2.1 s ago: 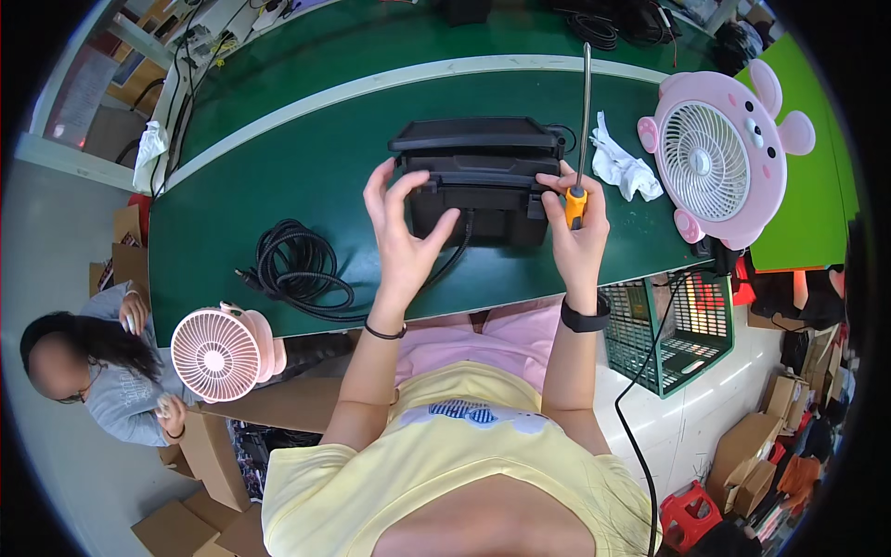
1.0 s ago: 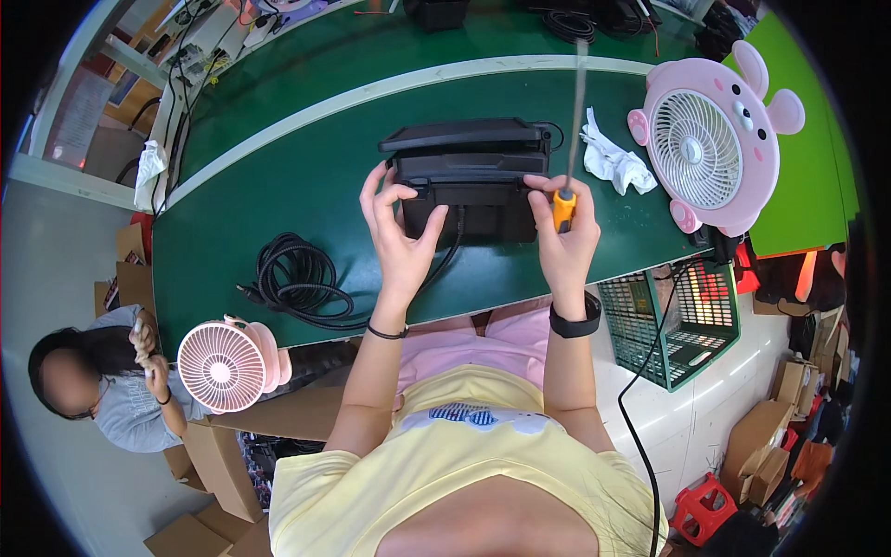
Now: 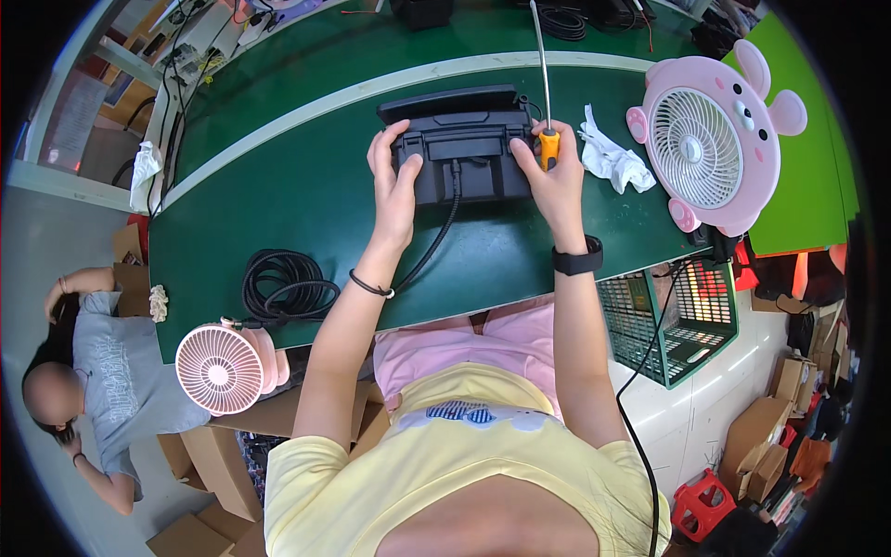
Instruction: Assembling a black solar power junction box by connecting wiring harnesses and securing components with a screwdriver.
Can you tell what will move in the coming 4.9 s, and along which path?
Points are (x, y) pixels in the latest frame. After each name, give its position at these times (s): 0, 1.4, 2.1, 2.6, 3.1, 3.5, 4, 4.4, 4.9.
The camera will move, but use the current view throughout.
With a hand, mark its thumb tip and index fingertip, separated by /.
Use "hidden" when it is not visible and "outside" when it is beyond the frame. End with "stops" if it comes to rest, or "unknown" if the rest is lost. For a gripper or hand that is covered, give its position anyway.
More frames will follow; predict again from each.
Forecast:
orange-handled screwdriver: (547, 118) (481, 203) (474, 213) (457, 215) (455, 216) (452, 222) (565, 203) (572, 161) (542, 153)
black solar junction box: (459, 146) (412, 139) (411, 137) (411, 137) (411, 136) (413, 136) (429, 141) (440, 188) (409, 196)
left hand: (415, 158)/(406, 123) (374, 153)/(341, 133) (373, 152)/(340, 134) (372, 151)/(340, 132) (377, 152)/(343, 133) (376, 149)/(347, 123) (443, 134)/(437, 101) (448, 225)/(469, 200) (491, 253)/(509, 217)
right hand: (512, 139)/(538, 129) (504, 240)/(496, 217) (497, 250)/(490, 219) (478, 257)/(471, 224) (480, 259)/(471, 223) (463, 260)/(455, 219) (538, 227)/(547, 206) (537, 176)/(552, 164) (499, 173)/(519, 162)

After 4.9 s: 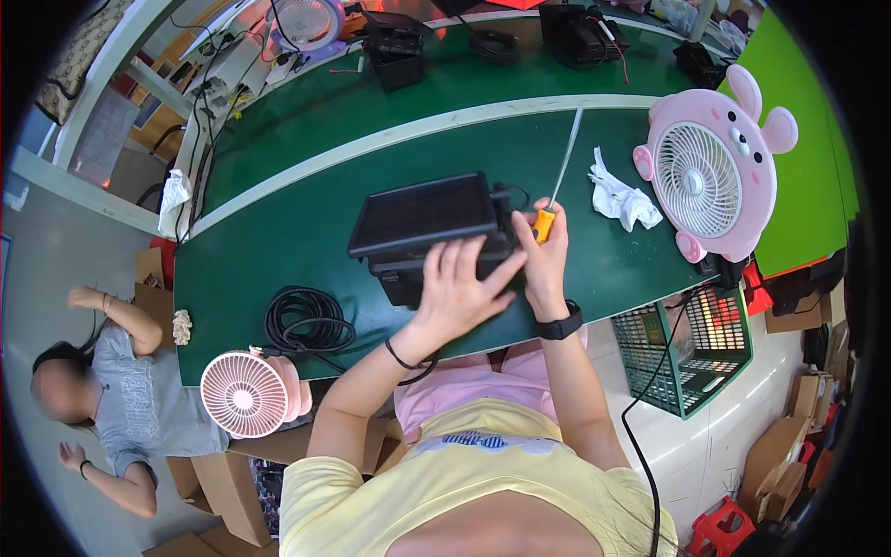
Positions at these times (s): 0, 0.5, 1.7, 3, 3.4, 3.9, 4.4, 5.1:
orange-handled screwdriver: (554, 195) (562, 226) (577, 247) (561, 239) (575, 242) (598, 236) stops
black solar junction box: (432, 237) (271, 228) stops
black solar junction box: (395, 56) (395, 56) (417, 100) (475, 241) (467, 228) (485, 227) stops
coiled black cable: hidden hidden hidden (458, 255) (469, 264) (367, 259) (343, 227) (343, 227)
red wire with white fuse holder: hidden hidden hidden (415, 287) (415, 287) (415, 287) (415, 287) (442, 286)
left hand: (507, 291)/(524, 256) (307, 178)/(274, 168) (464, 161)/(465, 136) (474, 151)/(487, 127) (483, 301)/(487, 246) (333, 286)/(311, 267) (441, 317)/(475, 305) (459, 297)/(457, 272)
right hand: (514, 215)/(533, 204) (544, 250)/(551, 228) (557, 270)/(566, 250) (517, 263)/(543, 241) (523, 268)/(555, 246) (551, 263)/(580, 245) (555, 260)/(582, 239) (554, 255)/(579, 237)

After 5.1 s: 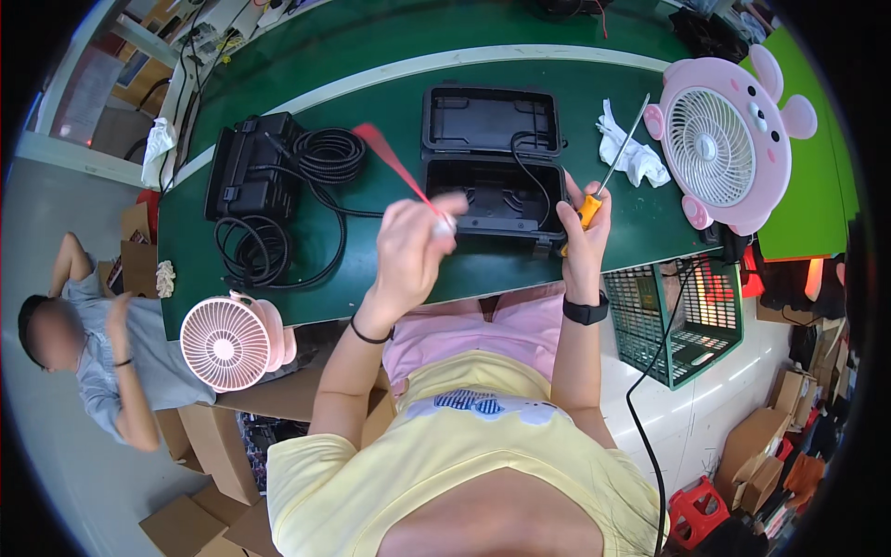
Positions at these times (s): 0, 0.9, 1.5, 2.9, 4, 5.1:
orange-handled screwdriver: (604, 182) (602, 118) (600, 147) (586, 121) (581, 125) (528, 164)
black solar junction box: (491, 164) (494, 190) (474, 168) (466, 164) (463, 172) (442, 203)
red wire with white fuse holder: (440, 223) (498, 220) hidden hidden hidden hidden
left hand: (456, 238)/(455, 210) (518, 281)/(541, 236) (503, 232)/(520, 194) (458, 215)/(445, 183) (454, 226)/(464, 182) (425, 275)/(404, 228)
right hand: (557, 203)/(584, 188) (580, 140)/(595, 133) (546, 173)/(577, 161) (539, 137)/(565, 133) (531, 148)/(557, 145) (497, 208)/(528, 192)

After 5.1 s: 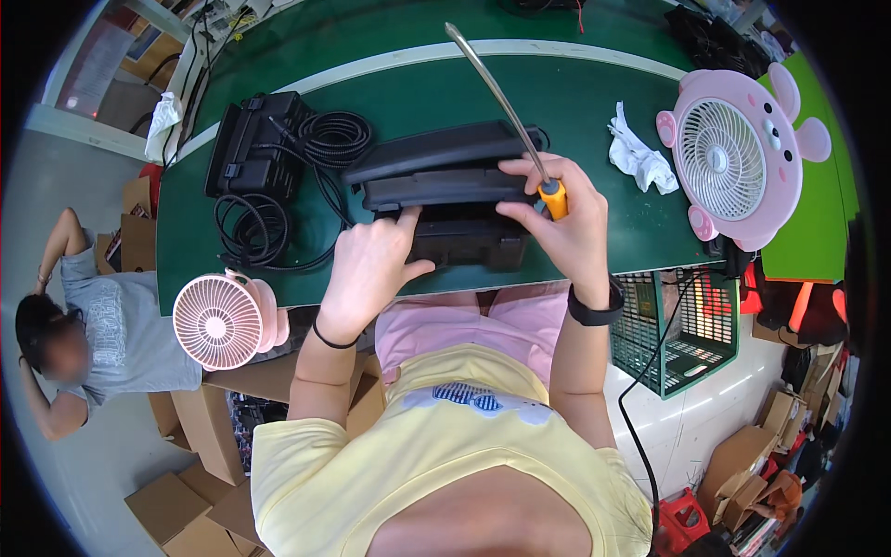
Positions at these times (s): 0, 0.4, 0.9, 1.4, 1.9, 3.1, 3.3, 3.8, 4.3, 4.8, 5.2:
orange-handled screwdriver: (536, 159) (541, 151) (548, 145) (556, 148) (574, 154) (564, 155) (559, 137) (576, 160) (548, 199) (507, 198) (499, 200)
black solar junction box: (445, 192) (445, 190) (449, 186) (454, 182) (456, 172) (460, 179) (455, 158) (455, 149) (457, 120) (454, 117) (451, 116)
left hand: (423, 265)/(405, 216) (428, 262)/(414, 212) (430, 243)/(373, 201) (431, 224)/(380, 168) (430, 197)/(403, 159) (409, 183)/(389, 155) (407, 162)/(369, 126) (432, 161)/(417, 123) (473, 105)/(465, 87) (430, 110)/(442, 89) (429, 113)/(445, 96)
right hand: (501, 202)/(534, 187) (501, 181)/(528, 175) (516, 172)/(534, 171) (517, 172)/(532, 173) (533, 174)/(547, 176) (514, 173)/(547, 175) (512, 155)/(537, 160) (549, 177)/(553, 173) (540, 230)/(551, 194) (526, 246)/(519, 209) (519, 244)/(509, 207)

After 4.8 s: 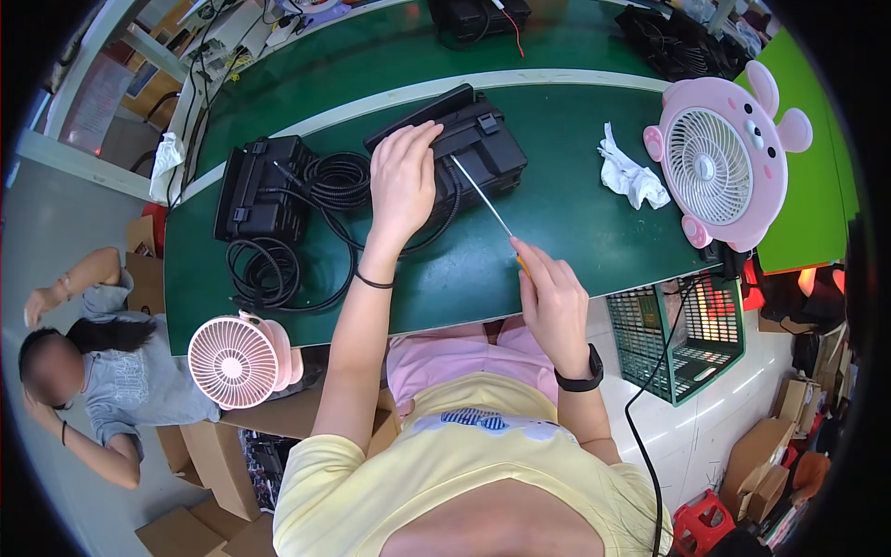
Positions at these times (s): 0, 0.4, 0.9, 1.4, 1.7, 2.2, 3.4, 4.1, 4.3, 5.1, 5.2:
orange-handled screwdriver: (507, 230) (500, 233) (489, 246) (483, 246) (533, 259) (574, 181) (599, 181) (587, 192) (584, 194) (541, 195) (542, 195)
black solar junction box: (451, 155) (448, 153) (447, 153) (449, 150) (457, 167) (461, 217) (485, 219) (295, 169) (274, 179) stops
left hand: (428, 149)/(438, 127) (427, 152)/(442, 135) (418, 152)/(435, 136) (417, 156)/(438, 136) (428, 192)/(444, 181) (430, 275)/(427, 276) (472, 250)/(390, 195) (300, 190)/(240, 218) (279, 204)/(232, 229) (441, 79)/(409, 51) (438, 71)/(418, 56)
right hand: (528, 274)/(520, 240) (522, 273)/(509, 239) (509, 286)/(498, 252) (500, 286)/(489, 251) (550, 299)/(554, 257) (546, 204)/(558, 188) (572, 192)/(582, 185) (565, 209)/(570, 197) (561, 212)/(566, 199) (533, 222)/(543, 204) (533, 220)/(542, 203)

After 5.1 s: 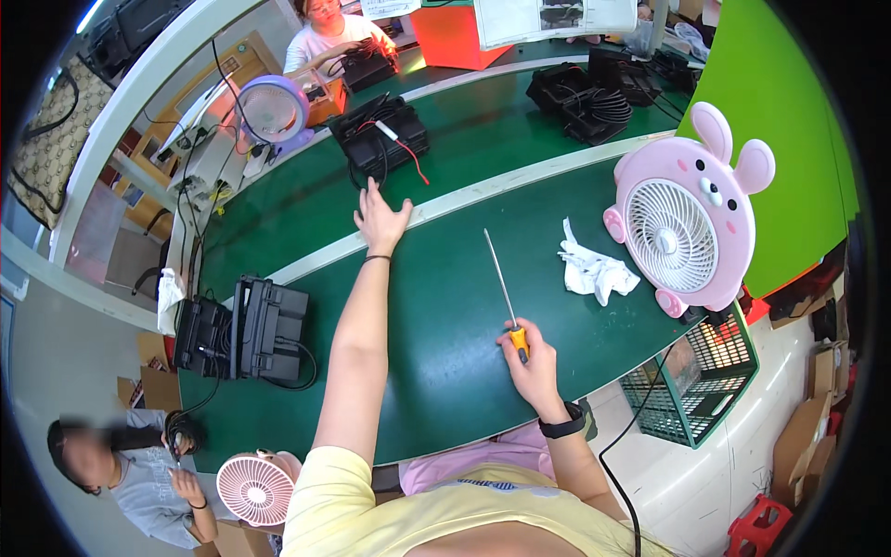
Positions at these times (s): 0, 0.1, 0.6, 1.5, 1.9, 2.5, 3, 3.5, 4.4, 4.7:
orange-handled screwdriver: (511, 312) (512, 312) (524, 304) (544, 305) (551, 324) (572, 349) (557, 340) (552, 342) (579, 308) (538, 256)
black solar junction box: (380, 136) (380, 136) (383, 228) (413, 375) (429, 364) (448, 371) (440, 371) (438, 378) (436, 403) (456, 393)
coiled black cable: hidden hidden (437, 368) (437, 368) (437, 368) (309, 358) (345, 368) stops
red wire with white fuse holder: (387, 131) (387, 131) (387, 131) (387, 131) (387, 131) (387, 131) (473, 421) (450, 430) (464, 390) (471, 397)
left hand: (407, 201)/(372, 178) (402, 195)/(381, 182) (383, 275)/(385, 294) (455, 417)/(459, 416) (411, 393)/(392, 385) (356, 379)/(344, 363) (454, 446)/(472, 431) (434, 434)/(429, 426) (483, 420)/(522, 386) (481, 426)/(535, 405)
right hand: (507, 340)/(513, 320) (507, 337)/(513, 318) (513, 329)/(521, 308) (519, 336)/(527, 320) (522, 359)/(534, 334) (536, 386)/(548, 360) (526, 372)/(538, 353) (522, 373)/(533, 356) (551, 333)/(556, 328) (518, 282)/(525, 276)

